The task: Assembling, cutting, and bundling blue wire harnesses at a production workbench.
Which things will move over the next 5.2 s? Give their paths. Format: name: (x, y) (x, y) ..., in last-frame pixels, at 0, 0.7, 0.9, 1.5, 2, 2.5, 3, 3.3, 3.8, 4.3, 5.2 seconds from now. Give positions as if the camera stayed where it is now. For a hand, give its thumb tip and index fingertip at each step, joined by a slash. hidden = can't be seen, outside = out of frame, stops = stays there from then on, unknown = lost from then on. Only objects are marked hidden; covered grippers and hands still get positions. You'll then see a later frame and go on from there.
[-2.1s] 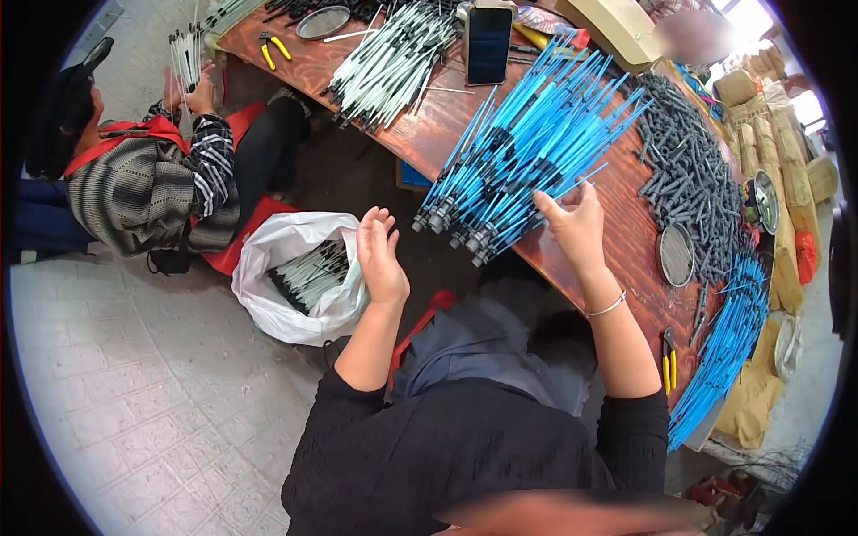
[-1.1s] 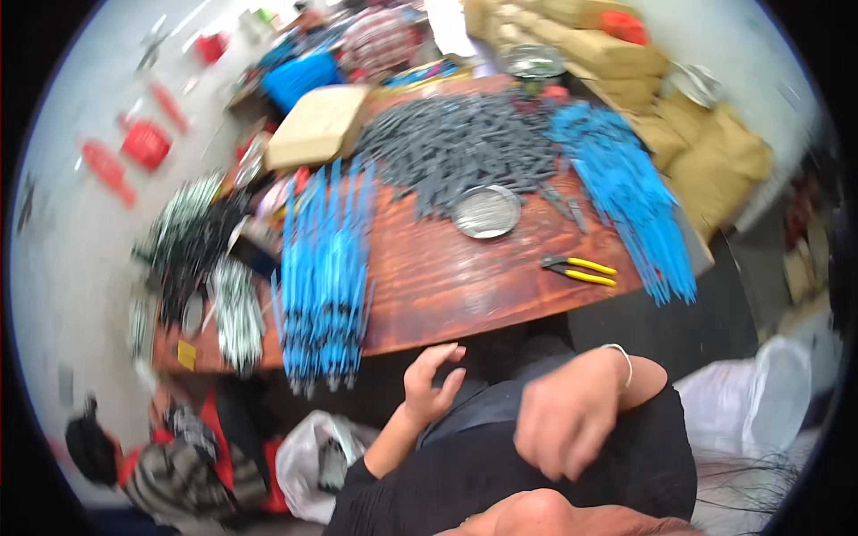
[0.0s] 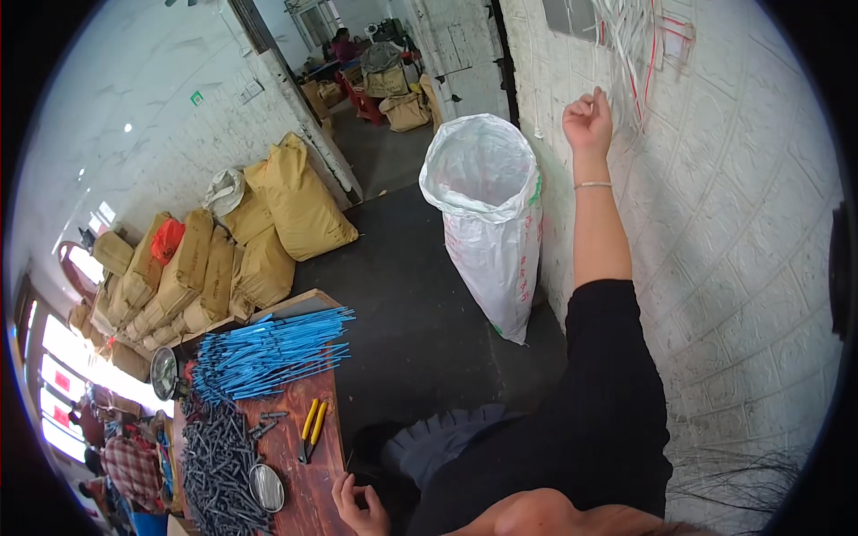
white plastic tying strap: (597, 70) (409, 360) (311, 475) outside outside outside outside outside outside outside outside
left hand: (364, 490)/(350, 476) (371, 484)/(358, 460) (330, 531)/(325, 513) outside outside outside/(311, 529) unknown
right hand: (600, 91)/(596, 91) (402, 444)/(400, 441) (272, 325)/(272, 325) outside/(287, 530) outside/(269, 533) outside outside outside outside outside outside

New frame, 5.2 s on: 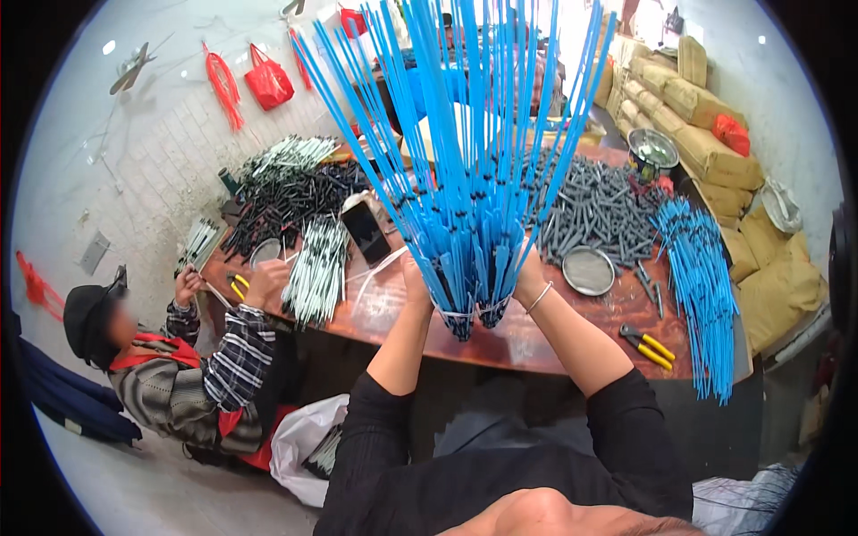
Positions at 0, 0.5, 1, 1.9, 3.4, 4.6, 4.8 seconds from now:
bundle of blue rods with black fittings: (463, 201) (467, 195) (471, 188) (603, 374) (604, 437) (571, 430) (572, 429)
white plastic tying strap: (456, 314) (468, 301) (471, 297) (514, 373) (537, 436) (534, 430) (538, 421)
left hand: (422, 246)/(434, 239) (441, 239)/(454, 232) (443, 237)/(453, 230) (517, 349)/(520, 355) (542, 428)/(543, 429) (534, 428)/(530, 423) (533, 421)/(530, 418)
right hand: (498, 239)/(489, 235) (490, 236)/(481, 236) (490, 236)/(483, 235) (523, 356)/(513, 355) (620, 423)/(608, 417) (558, 408)/(548, 406) (547, 421)/(535, 417)

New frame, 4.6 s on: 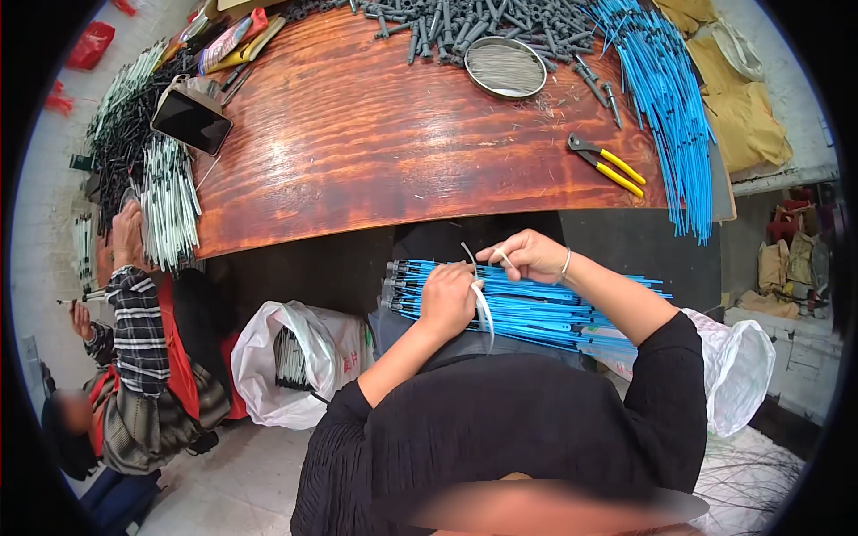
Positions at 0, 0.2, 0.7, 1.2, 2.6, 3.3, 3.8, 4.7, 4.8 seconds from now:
bundle of blue rods with black fittings: (530, 308) (529, 310) (526, 307) (524, 304) (516, 284) (540, 289) (530, 263) (527, 280) (527, 279)
white plastic tying strap: (480, 292) (482, 277) (484, 276) (480, 276) (492, 283) (479, 277) (451, 246) (474, 275) (474, 274)
left hand: (479, 288)/(472, 282) (476, 278)/(471, 274) (481, 280)/(476, 275) (485, 286)/(481, 282) (499, 332)/(506, 327) (470, 269)/(469, 269) (475, 266)/(475, 267) (471, 261)/(470, 259) (470, 257)/(468, 255)
right hand: (503, 260)/(490, 258) (493, 277)/(477, 272) (485, 270)/(470, 268) (482, 248)/(479, 254) (495, 242)/(495, 247) (476, 268)/(476, 272) (482, 275)/(482, 273) (474, 277)/(479, 277) (473, 275)/(477, 275)

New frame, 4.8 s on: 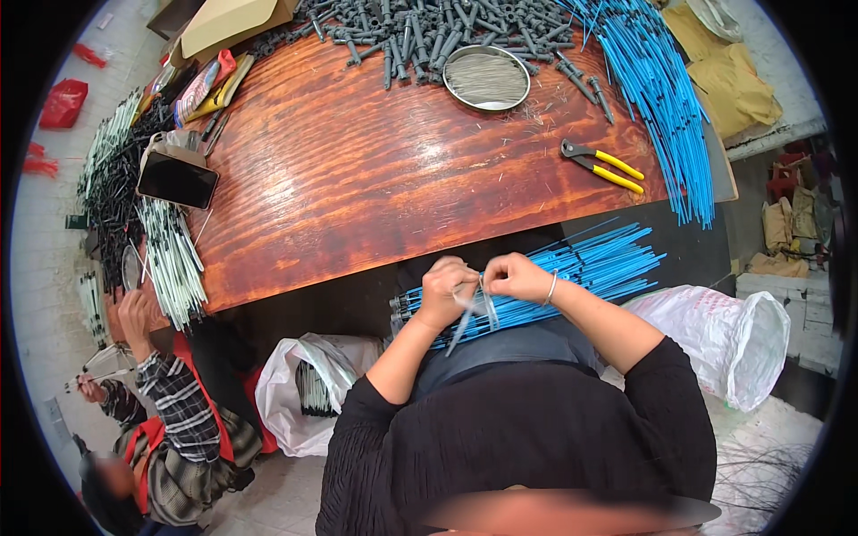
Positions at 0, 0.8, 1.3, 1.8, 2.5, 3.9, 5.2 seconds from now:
bundle of blue rods with black fittings: (536, 292) (530, 274) (525, 275) (525, 263) (522, 258) (532, 264) (574, 316)
white plastic tying strap: (483, 295) (480, 293) (485, 297) (554, 330) (486, 276) (486, 286) (512, 329)
left hand: (477, 278)/(475, 278) (464, 275)/(464, 274) (470, 259)/(469, 277) (508, 276)/(503, 277) (488, 281)/(489, 284) (486, 283)/(487, 282) (506, 343)/(525, 276)
right hand: (482, 295)/(486, 294) (501, 296)/(500, 303) (498, 320)/(498, 325) (499, 283)/(506, 293) (500, 279)/(513, 276) (489, 265)/(489, 262) (739, 385)/(725, 378)

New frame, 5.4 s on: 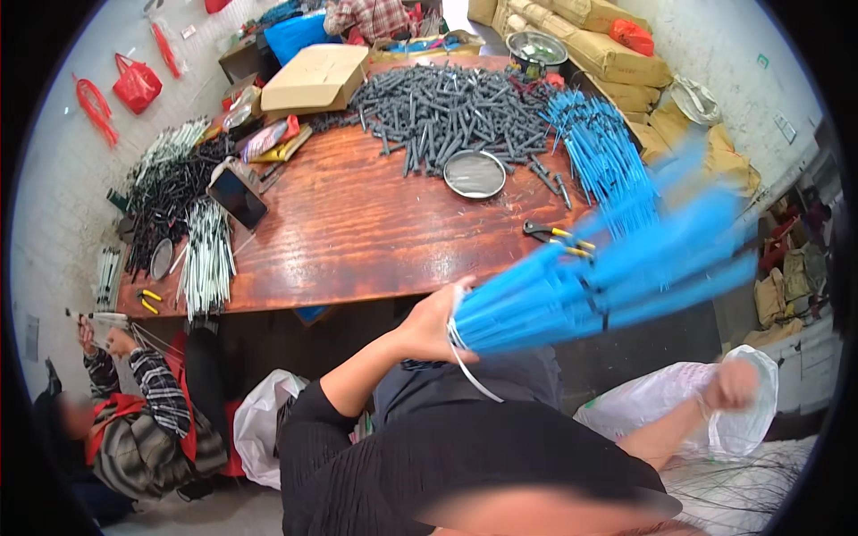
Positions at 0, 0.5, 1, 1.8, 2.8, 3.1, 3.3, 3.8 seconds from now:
bundle of blue rods with black fittings: (570, 295) (398, 108) (577, 186) (592, 297) (558, 269) hidden hidden hidden
white plastic tying strap: (456, 338) (401, 239) (541, 242) (559, 294) hidden hidden hidden hidden
left hand: (472, 353)/(479, 289) (430, 230)/(421, 202) (522, 267)/(503, 155) (463, 287)/(466, 247) unknown
right hand: (754, 391)/(745, 403) (407, 234)/(428, 159) (574, 241)/(596, 185) (570, 299)/(569, 303) (554, 360)/(555, 360) (561, 356)/(562, 356) (564, 351)/(563, 352) (588, 356)/(588, 357)

